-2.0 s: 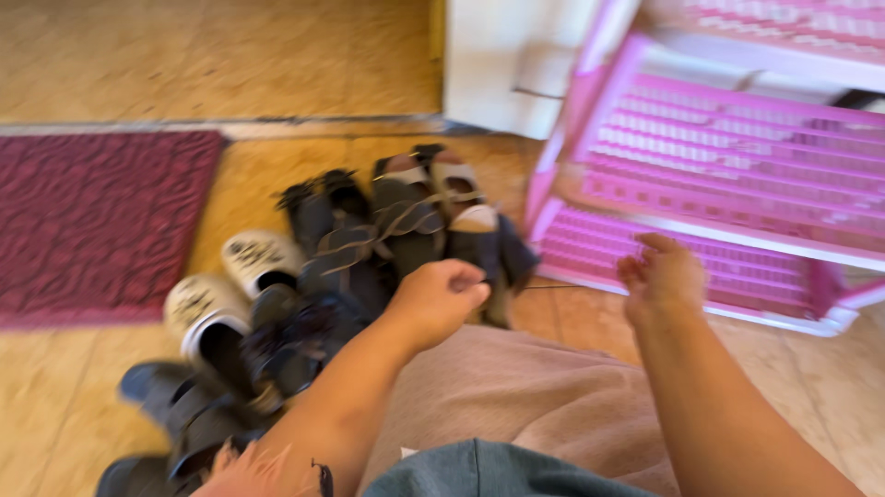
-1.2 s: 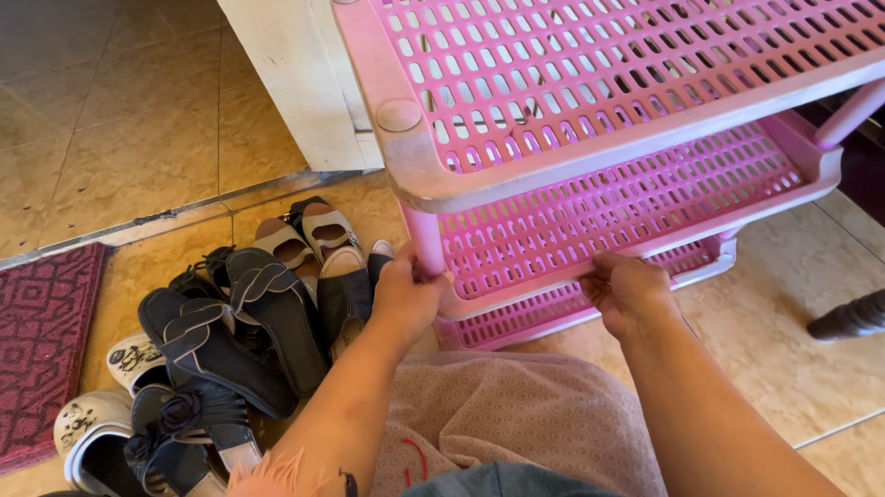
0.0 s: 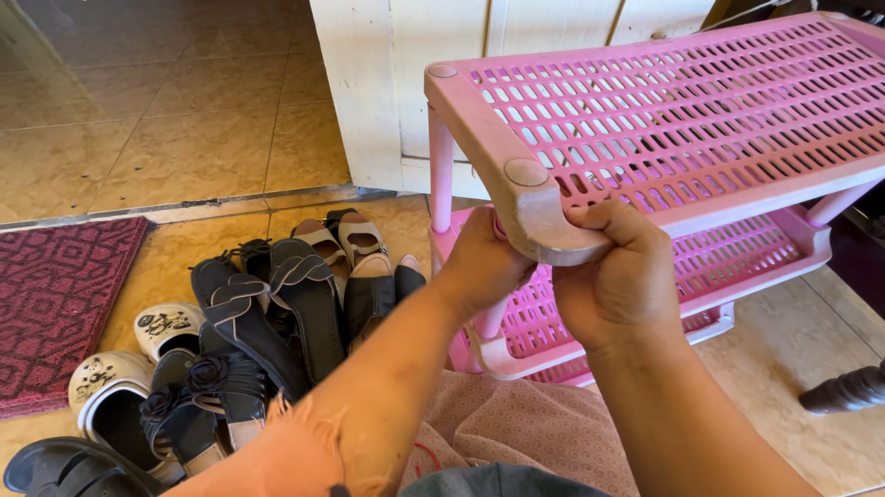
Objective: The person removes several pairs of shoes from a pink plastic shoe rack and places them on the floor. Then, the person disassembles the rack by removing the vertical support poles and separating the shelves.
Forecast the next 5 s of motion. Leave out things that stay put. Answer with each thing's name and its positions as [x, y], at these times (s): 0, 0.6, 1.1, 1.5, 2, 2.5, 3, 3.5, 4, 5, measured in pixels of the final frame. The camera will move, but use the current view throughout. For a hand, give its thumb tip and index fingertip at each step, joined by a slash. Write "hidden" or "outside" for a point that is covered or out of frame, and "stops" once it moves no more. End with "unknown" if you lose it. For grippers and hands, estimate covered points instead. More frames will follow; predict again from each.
pink perforated shelf with capped corners: [684, 124] [682, 124] [676, 122] [675, 123] [673, 120] [672, 127] [661, 125] [657, 119] [649, 122] [674, 122]
pink plastic support pole: [494, 306] [494, 297] [491, 297] [491, 299] [491, 303] [487, 307] [483, 303] [505, 254] [499, 271] [486, 308]
pink plastic support pole: [838, 203] [840, 202] [819, 214] stops
left hand: [552, 238]/[551, 240] [559, 224]/[550, 212] [553, 225]/[547, 218] [558, 231]/[549, 222] [551, 227]/[547, 215] [547, 226]/[542, 227] [555, 238]/[544, 241] [553, 240]/[532, 191] [523, 251]/[546, 257] [471, 96]/[457, 87]
right hand: [584, 209]/[577, 198] [582, 205]/[569, 196] [582, 205]/[573, 199] [581, 201]/[574, 196] [583, 204]/[576, 191] [582, 202]/[572, 182] [587, 201]/[575, 178] [591, 186]/[583, 177] [594, 169]/[561, 159] [572, 371]/[560, 368]

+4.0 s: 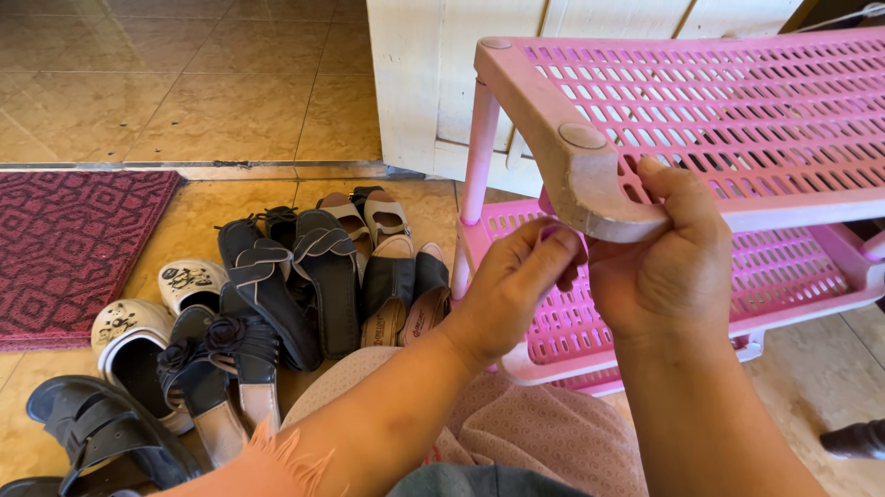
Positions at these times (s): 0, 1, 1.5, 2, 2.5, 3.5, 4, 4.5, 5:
pink perforated shelf with capped corners: [719, 124] [747, 126] [742, 138] [741, 130] [731, 127] stops
pink plastic support pole: [478, 155] [480, 173] [480, 177] [477, 176] [472, 175] [482, 161] [483, 193] [537, 234] [692, 248]
pink plastic support pole: [546, 262] [531, 288] stops
left hand: [569, 246]/[588, 255] [523, 88]/[509, 78] [523, 97]/[509, 96] [525, 96]/[509, 101] [524, 112]/[517, 125] [502, 168]/[497, 169] [524, 185]/[509, 197] [534, 244]/[554, 239] [506, 216]/[540, 202]
right hand: [659, 166]/[622, 155] [611, 372]/[594, 368] [503, 200]/[557, 95] [525, 187]/[553, 85] [529, 181]/[552, 82] [517, 169]/[545, 77] [521, 168]/[547, 79] [526, 167]/[553, 74] [530, 161]/[553, 73]

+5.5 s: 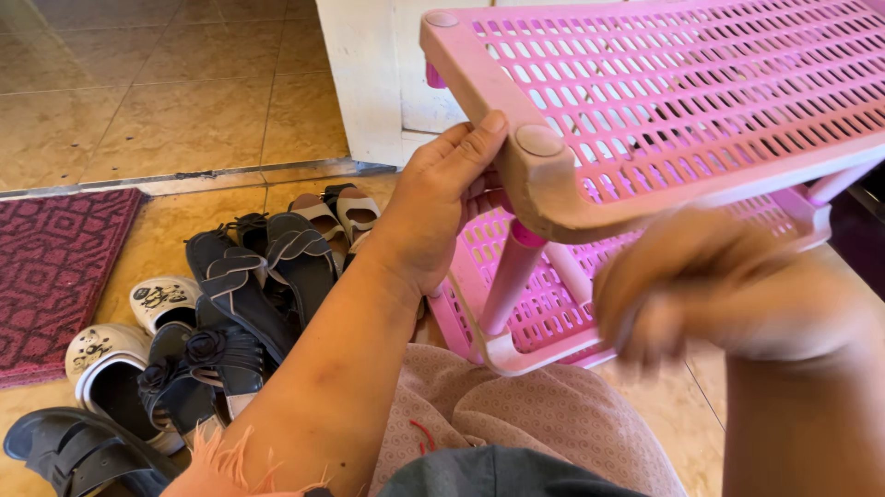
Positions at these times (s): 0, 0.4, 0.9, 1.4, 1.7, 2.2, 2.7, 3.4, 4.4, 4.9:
pink perforated shelf with capped corners: [684, 90] [695, 94] [684, 96] [685, 97] [685, 90] [679, 88] [684, 77] [672, 69] [667, 88] [586, 130]
pink two-tier rack base: [622, 262] [622, 262] [622, 262] [622, 262] [622, 262] [622, 262] [622, 262] [622, 262] [622, 262] [636, 239]
pink plastic support pole: [564, 265] [564, 265] [564, 265] [564, 265] [564, 265] [564, 265] [564, 265] [625, 225] [645, 195] [737, 417]
pink plastic support pole: [512, 276] [514, 279] [515, 273] [517, 276] [517, 275] [513, 276] [552, 272] [576, 252] [596, 230] [692, 429]
pink plastic support pole: [838, 184] [838, 184] [838, 184] [838, 184] [838, 184] [838, 184] [838, 184] [838, 184] [838, 184] outside
left hand: [493, 120]/[529, 133] [496, 117]/[526, 131] [505, 116]/[530, 141] [505, 114]/[535, 141] [502, 115]/[534, 137] [500, 106]/[536, 130] [499, 85]/[532, 108] [507, 106]/[493, 92] [550, 175]/[530, 141] [596, 301]/[605, 276]
right hand: [593, 317]/[582, 298] [517, 300]/[495, 254] [472, 250]/[489, 267] [464, 301]/[494, 276] [471, 309]/[502, 282] [497, 318]/[486, 283] [529, 240]/[549, 235] [553, 249]/[595, 203] [573, 266]/[628, 229] [665, 452]/[718, 448]

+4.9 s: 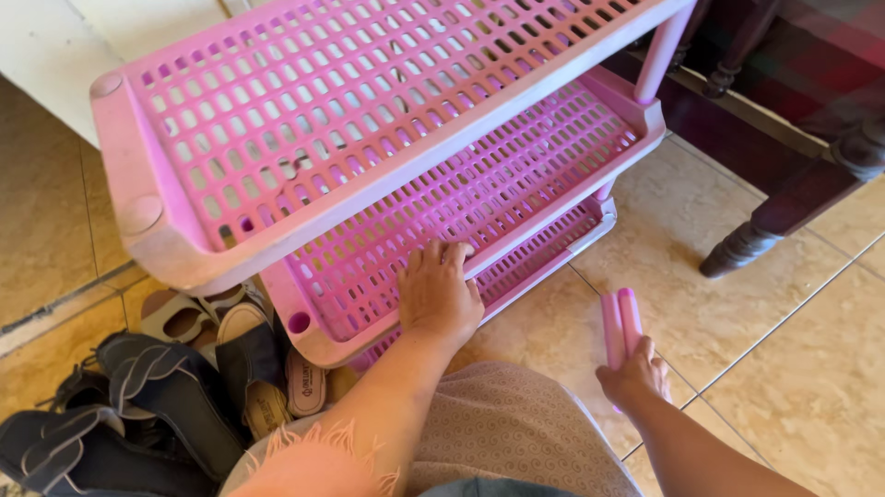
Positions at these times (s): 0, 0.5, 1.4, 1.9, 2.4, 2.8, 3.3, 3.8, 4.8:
pink perforated shelf with capped corners: [373, 110] [377, 107] [427, 89] [481, 28] [496, 6] outside [517, 8] [466, 32] [528, 11]
pink two-tier rack base: [463, 221] [466, 210] [485, 203] [498, 211] stops
pink plastic support pole: [632, 334] [668, 346] stops
pink plastic support pole: [613, 338] [616, 356] stops
pink plastic support pole: [662, 52] [673, 64] [701, 101] [707, 105] [725, 109] [711, 141] [728, 157] [676, 149] [712, 226]
left hand: [468, 283]/[466, 254] [447, 281]/[449, 264] [478, 270]/[468, 247] [722, 17]/[693, 13] [718, 36]/[718, 33] [683, 62]/[685, 69] [695, 63]/[698, 70] [687, 28]/[692, 31] [812, 73]/[814, 76]
right hand: [598, 371]/[640, 342] [592, 263]/[619, 261] [609, 213]/[594, 215] [692, 147]/[748, 131] [709, 92]/[724, 63] [696, 125]/[714, 90] [720, 115]/[694, 107] [676, 67]/[664, 47] [750, 109]/[733, 93]

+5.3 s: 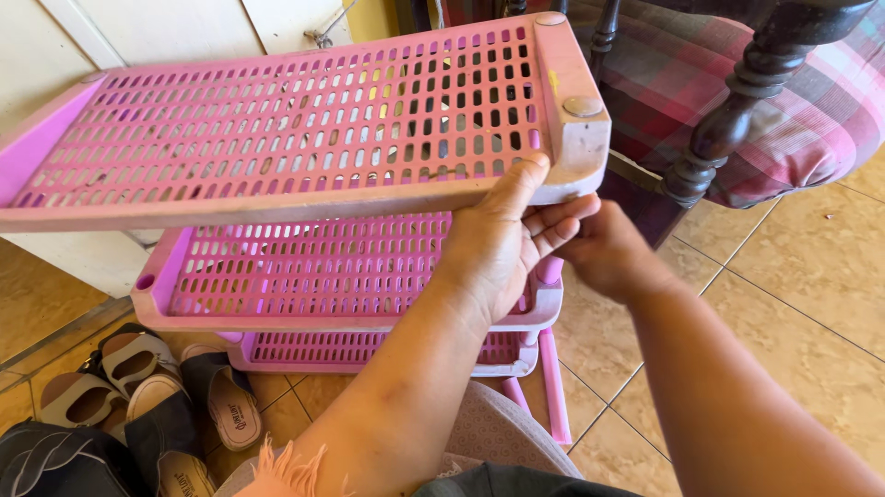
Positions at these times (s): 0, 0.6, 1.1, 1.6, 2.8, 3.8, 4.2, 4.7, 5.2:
pink perforated shelf with capped corners: [297, 127] [301, 128] [306, 126] [306, 124] [305, 120] [306, 120] [301, 112] [292, 116] [316, 124]
pink plastic support pole: [552, 265] hidden hidden hidden hidden [563, 253] [544, 260] [528, 271] [598, 338]
left hand: [538, 157]/[554, 157] [543, 160]/[564, 163] [546, 163]/[566, 162] [546, 162]/[570, 163] [547, 164]/[574, 166] [536, 155]/[566, 161] [535, 150]/[564, 159] [527, 155]/[557, 160] [533, 164]/[561, 168]
right hand: [548, 237]/[536, 209] [529, 210]/[536, 188] [528, 227]/[538, 211] [540, 222]/[549, 205] [529, 227]/[538, 214] [544, 244]/[540, 238] [531, 235]/[529, 222] [512, 236]/[513, 233] [563, 342]/[581, 358]

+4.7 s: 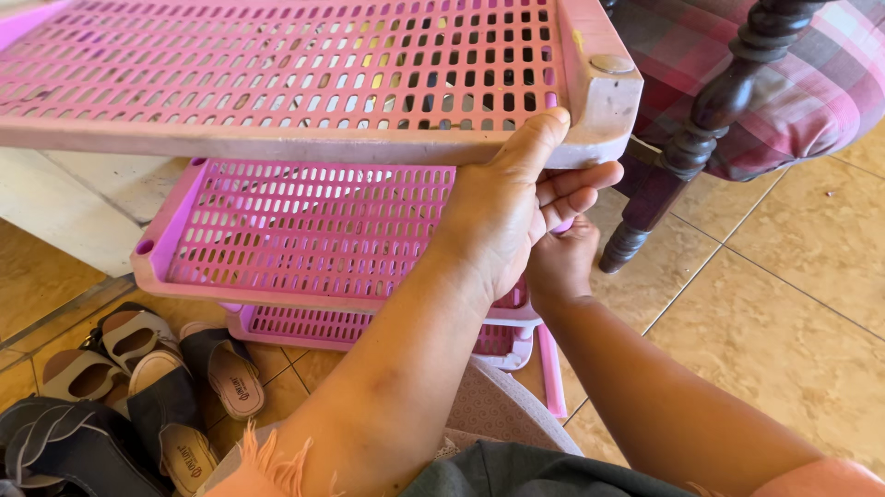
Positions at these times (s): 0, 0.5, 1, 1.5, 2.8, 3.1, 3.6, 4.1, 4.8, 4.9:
pink perforated shelf with capped corners: [304, 66] [330, 75] [345, 88] [347, 82] [344, 79] [347, 82] [332, 74] [335, 93] [338, 163] [330, 165]
pink plastic support pole: [561, 228] [607, 313] [577, 366] [584, 355] stops
pink plastic support pole: hidden hidden hidden hidden [571, 126] [564, 122] [602, 183] [646, 253] [599, 364] [597, 367]
left hand: [553, 114]/[580, 122] [560, 123]/[585, 131] [551, 143]/[581, 152] [545, 149]/[576, 159] [589, 166]/[623, 174] [589, 154]/[619, 160] [580, 131]/[608, 129] [553, 181]/[576, 180] [575, 277]/[602, 295] [574, 280]/[601, 295]
right hand: [523, 208]/[525, 205] [567, 319]/[584, 335] [579, 393]/[589, 361] [581, 171]/[583, 170] [643, 345]/[643, 348] [624, 326]/[622, 330] [585, 136]/[576, 136] [632, 263]/[638, 264] [596, 368]/[615, 344] [596, 365]/[597, 359]

